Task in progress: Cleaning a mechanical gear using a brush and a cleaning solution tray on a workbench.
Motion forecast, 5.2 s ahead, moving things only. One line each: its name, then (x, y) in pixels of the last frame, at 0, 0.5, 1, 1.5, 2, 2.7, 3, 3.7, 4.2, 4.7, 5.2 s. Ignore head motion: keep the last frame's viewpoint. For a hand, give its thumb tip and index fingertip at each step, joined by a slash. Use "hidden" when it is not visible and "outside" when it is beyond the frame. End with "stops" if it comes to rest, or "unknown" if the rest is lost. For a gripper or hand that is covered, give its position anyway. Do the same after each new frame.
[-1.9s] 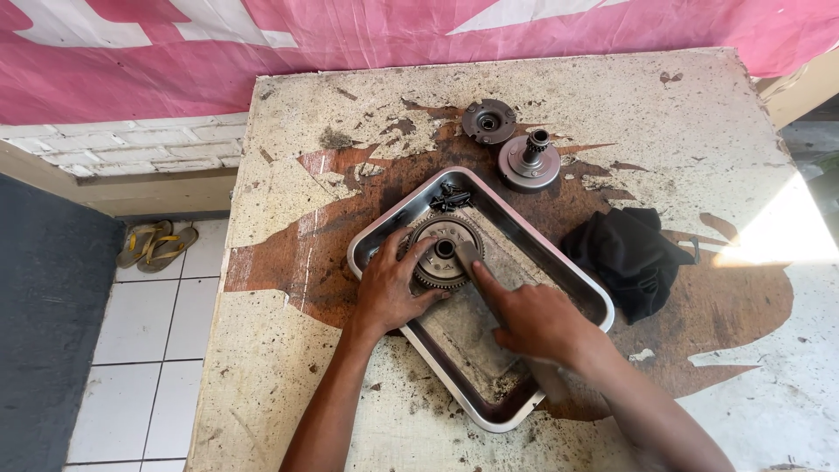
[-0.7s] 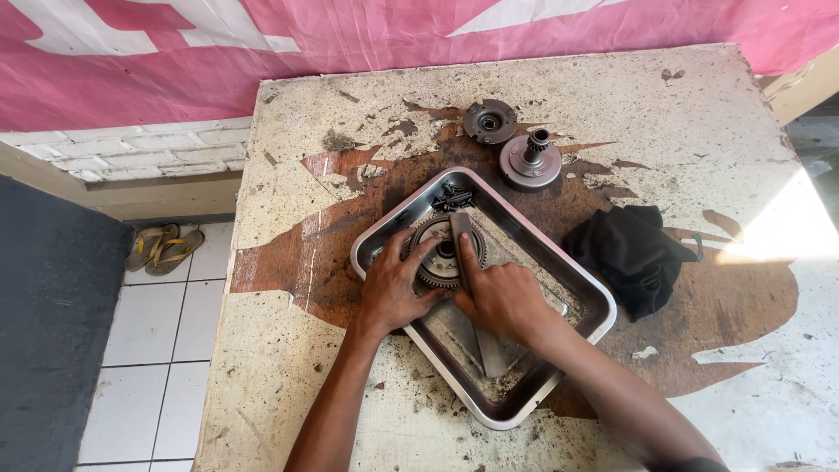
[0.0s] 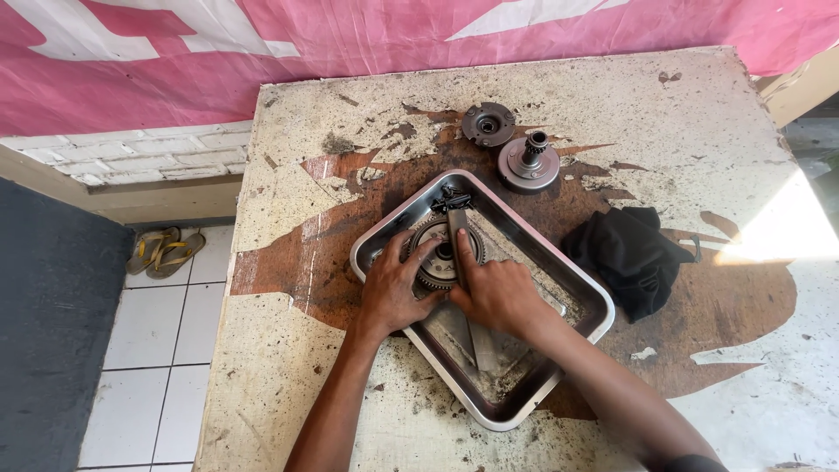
flat metal file: (472, 291) (477, 316) (482, 332) (469, 284) (475, 314) (474, 330) (477, 286) (477, 300) (476, 291) (476, 335) (478, 341)
right hand: (453, 293)/(464, 233) (459, 323)/(462, 259) (467, 337)/(466, 274) (451, 283)/(462, 228) (462, 308)/(464, 256) (461, 328)/(464, 268) (453, 284)/(464, 232) (457, 303)/(463, 244) (453, 292)/(468, 232) (462, 339)/(468, 274) (463, 341)/(464, 278)

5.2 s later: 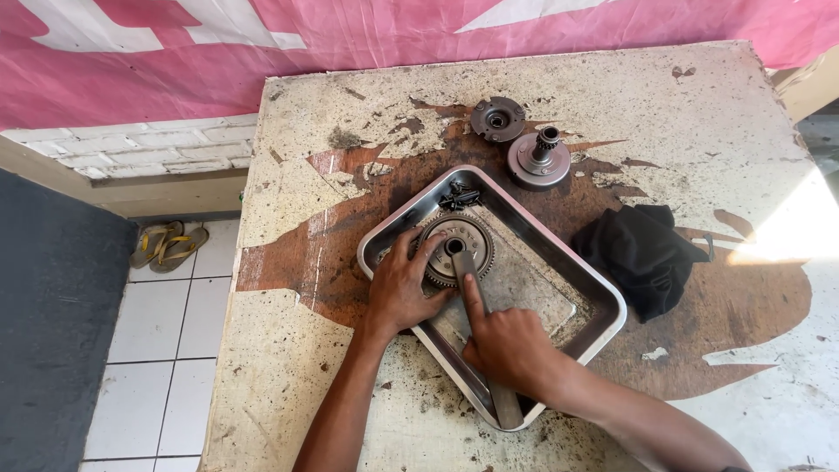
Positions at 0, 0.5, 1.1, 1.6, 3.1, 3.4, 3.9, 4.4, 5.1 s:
flat metal file: (486, 340) (498, 297) (486, 278) (475, 320) (476, 285) (484, 332) (486, 297) (489, 314) (484, 331)
left hand: (450, 293)/(442, 235) (453, 295)/(443, 237) (451, 293)/(441, 235) (448, 293)/(443, 235) (451, 289)/(426, 265) (447, 289)/(427, 267) (452, 290)/(424, 270) (452, 291)/(428, 254) (451, 291)/(431, 252)
right hand: (471, 339)/(472, 275) (477, 306)/(483, 239) (465, 281)/(483, 222) (460, 322)/(471, 260) (446, 288)/(474, 230) (470, 332)/(476, 272) (466, 298)/(474, 236) (466, 316)/(476, 253) (470, 330)/(475, 268)

